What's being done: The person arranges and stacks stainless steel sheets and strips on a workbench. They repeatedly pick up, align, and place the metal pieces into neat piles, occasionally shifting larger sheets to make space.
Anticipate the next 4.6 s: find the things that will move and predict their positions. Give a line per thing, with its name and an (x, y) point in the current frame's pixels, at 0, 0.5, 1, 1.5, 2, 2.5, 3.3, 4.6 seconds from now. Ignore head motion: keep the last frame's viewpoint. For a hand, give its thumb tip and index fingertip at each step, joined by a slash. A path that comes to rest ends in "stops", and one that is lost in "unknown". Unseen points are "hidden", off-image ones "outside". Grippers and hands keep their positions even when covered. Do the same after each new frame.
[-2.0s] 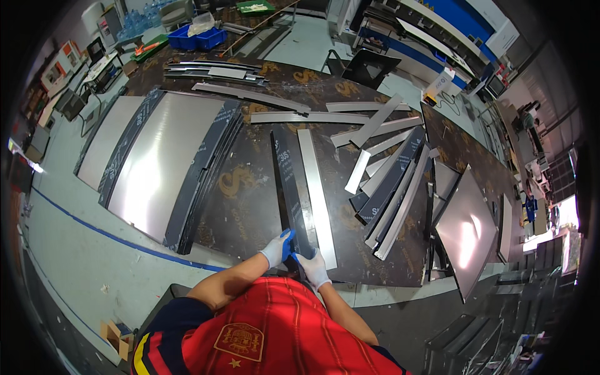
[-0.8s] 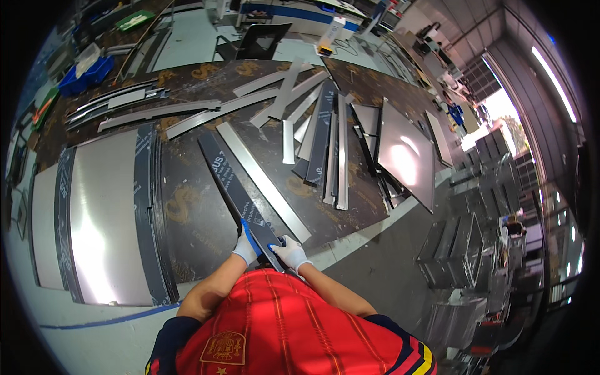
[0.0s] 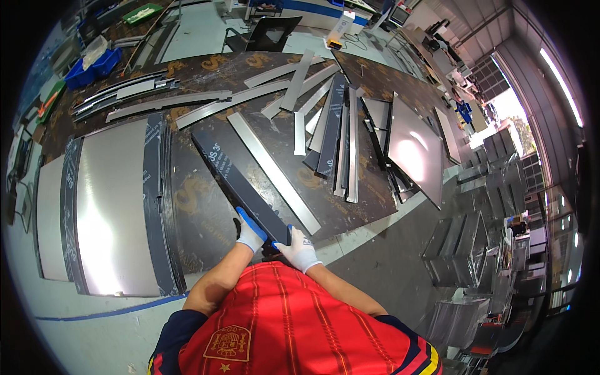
dark film-covered steel strip: (242, 186) (241, 187) (251, 173) (246, 171) (246, 171) (246, 171) (246, 171) hidden
long silver steel strip: (232, 100) (232, 100) (232, 100) (232, 100) (229, 109) (227, 111) (254, 167) (229, 170)
left hand: (238, 205)/(265, 199) (248, 210)/(267, 204) (270, 200)/(266, 199) (207, 176)/(188, 172) (208, 182)/(188, 176) (208, 183)/(188, 176) (204, 184)/(185, 179) (202, 184)/(184, 177)
right hand: (276, 244)/(291, 225) (280, 251)/(295, 226) (287, 234)/(301, 215) (282, 180)/(285, 164) (254, 105)/(254, 101) (248, 107)/(250, 102) (278, 197)/(282, 192) (295, 187)/(304, 176)

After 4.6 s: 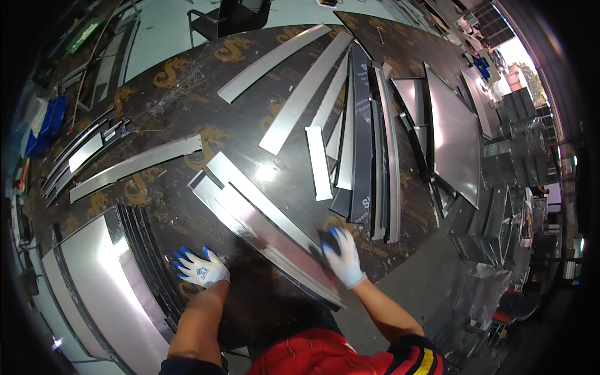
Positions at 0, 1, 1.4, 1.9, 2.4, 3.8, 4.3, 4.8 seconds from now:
wide silver steel strip: (303, 92) (289, 200) (268, 207) stops
flanged silver steel strip: (272, 60) (272, 60) (272, 60) (280, 66) (300, 193) (341, 230) stops
plain silver steel strip: hidden hidden hidden (354, 128) (354, 128) (354, 128) (361, 118) (309, 206)
right hand: (323, 247)/(333, 228) (369, 267)/(370, 263) (300, 176)/(304, 173) (259, 105)/(263, 105) (343, 275)/(343, 270) (283, 112)/(298, 108) (351, 174)/(372, 161) (356, 266)/(374, 245)

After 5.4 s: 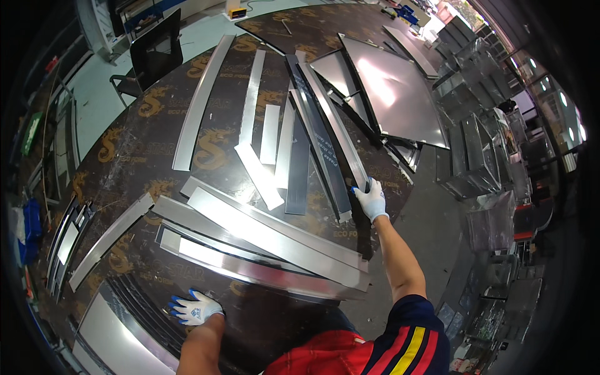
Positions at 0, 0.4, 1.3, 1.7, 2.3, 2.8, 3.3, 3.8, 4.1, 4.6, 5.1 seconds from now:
long steel strip with film backing: (200, 101) (200, 101) (200, 101) (200, 101) (200, 101) (200, 101) (200, 101) (200, 101) (200, 101) (210, 99) (231, 141)
narrow silver steel channel: (337, 127) (341, 125) (368, 184) (368, 184) (368, 184) (368, 184) hidden hidden hidden hidden hidden
narrow dark film-covered strip: (321, 131) (321, 131) (346, 116) (345, 129) (345, 129) (339, 116) (288, 99) (291, 103) (291, 103) hidden hidden
wide dark film-covered strip: (298, 159) (298, 159) (298, 159) (301, 134) (274, 211) (278, 222) stops
short shiny steel piece: (259, 175) (259, 175) (259, 175) (259, 175) (259, 175) (259, 175) (259, 175) (263, 152) (289, 159) hidden hidden
left hand: (190, 291)/(171, 298) (189, 291)/(170, 298) (189, 292)/(170, 299) (189, 291)/(171, 298) (189, 290)/(171, 298) (190, 292)/(171, 299) (194, 295)/(174, 302) (195, 295)/(174, 301) (197, 295)/(177, 301) (203, 292)/(183, 300) (199, 284)/(178, 292)
right hand: (355, 189)/(366, 180) (356, 191)/(367, 183) (349, 175)/(366, 162) (289, 182)/(310, 160) (344, 279)/(342, 250) (348, 181)/(373, 159) (286, 149)/(311, 128) (257, 154)/(272, 138) (252, 117)/(274, 96) (215, 123)/(218, 119) (290, 204)/(289, 209)

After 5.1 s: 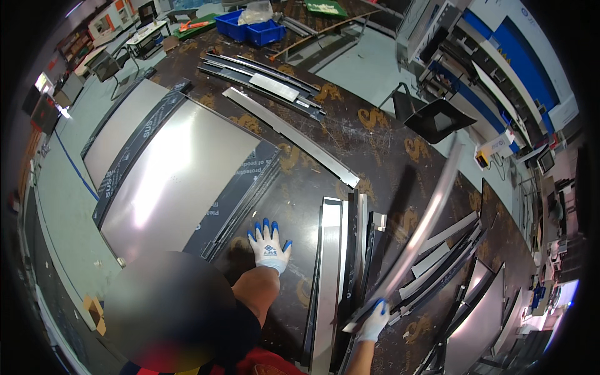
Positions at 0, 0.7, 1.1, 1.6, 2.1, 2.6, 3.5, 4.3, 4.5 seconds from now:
long steel strip with film backing: (419, 239) (308, 287) (307, 279) stops
notched steel strip: (294, 134) (294, 134) (294, 134) (285, 124) (313, 174) (342, 292) (450, 297) (433, 311) (433, 311)
wide dark film-covered strip: (365, 298) (365, 298) (365, 298) (365, 298) (365, 298) (365, 298) (365, 298) (353, 293) (359, 297)
left hand: (288, 243)/(273, 223) (310, 290)/(303, 284) (299, 287)/(293, 261) (297, 289)/(293, 265) (299, 285)/(294, 261) (210, 278)/(206, 260) (191, 273)/(180, 252) stops
right hand: (384, 302)/(378, 303) (319, 365)/(322, 365) (350, 258)/(356, 247) (336, 169)/(346, 153) (337, 259)/(330, 261) (307, 347)/(301, 340) (410, 319)/(421, 322) (338, 330)/(360, 322) (351, 327)/(364, 319)

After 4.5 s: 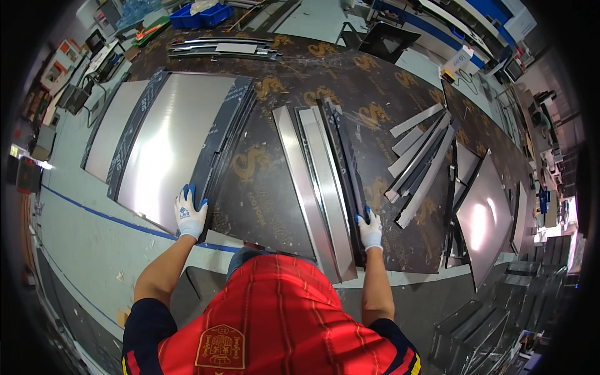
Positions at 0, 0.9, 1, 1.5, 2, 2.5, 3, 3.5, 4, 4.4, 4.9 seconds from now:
long steel strip with film backing: (304, 190) (308, 173) (305, 177) (311, 178) (315, 177) (181, 141) (127, 171) (119, 132) (133, 117) (131, 122) (130, 126)
wide dark film-covered strip: (351, 169) (343, 178) (343, 178) (343, 178) (343, 178) hidden hidden hidden hidden hidden hidden
left hand: (204, 201)/(191, 184) (212, 198)/(197, 183) (211, 199)/(195, 185) (211, 199)/(195, 185) (228, 208)/(210, 192) (184, 240)/(173, 219) (129, 233)/(121, 223) (108, 175)/(101, 166) (118, 160)/(113, 152) (114, 166)/(110, 158) (114, 156)/(111, 146)
right hand: (359, 216)/(370, 207) (318, 238)/(338, 215) (308, 241)/(331, 214) (320, 235)/(337, 212) (324, 223)/(324, 206) (168, 206)/(165, 193) (118, 201)/(122, 201) (125, 177)/(129, 163) (130, 177)/(135, 169) stops

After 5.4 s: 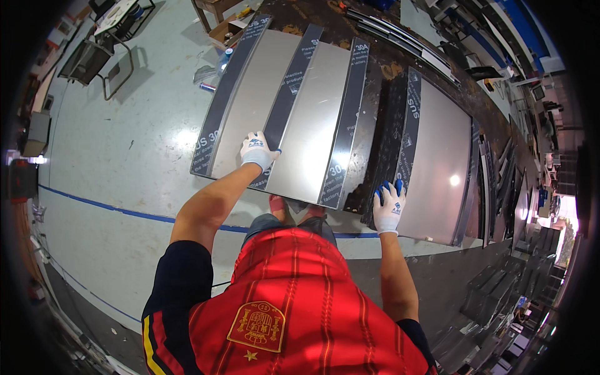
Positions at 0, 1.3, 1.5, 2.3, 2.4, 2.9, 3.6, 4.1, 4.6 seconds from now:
long steel strip with film backing: (285, 103) (288, 102) (288, 102) (289, 101) (289, 101) (289, 99) (271, 100) stops
left hand: (278, 154)/(259, 138) (283, 157)/(262, 143) (284, 156)/(263, 143) (283, 155)/(263, 143) (284, 156)/(262, 142) (285, 159)/(262, 144) (248, 142)/(258, 145) (253, 150)/(254, 146) (253, 149)/(254, 146)

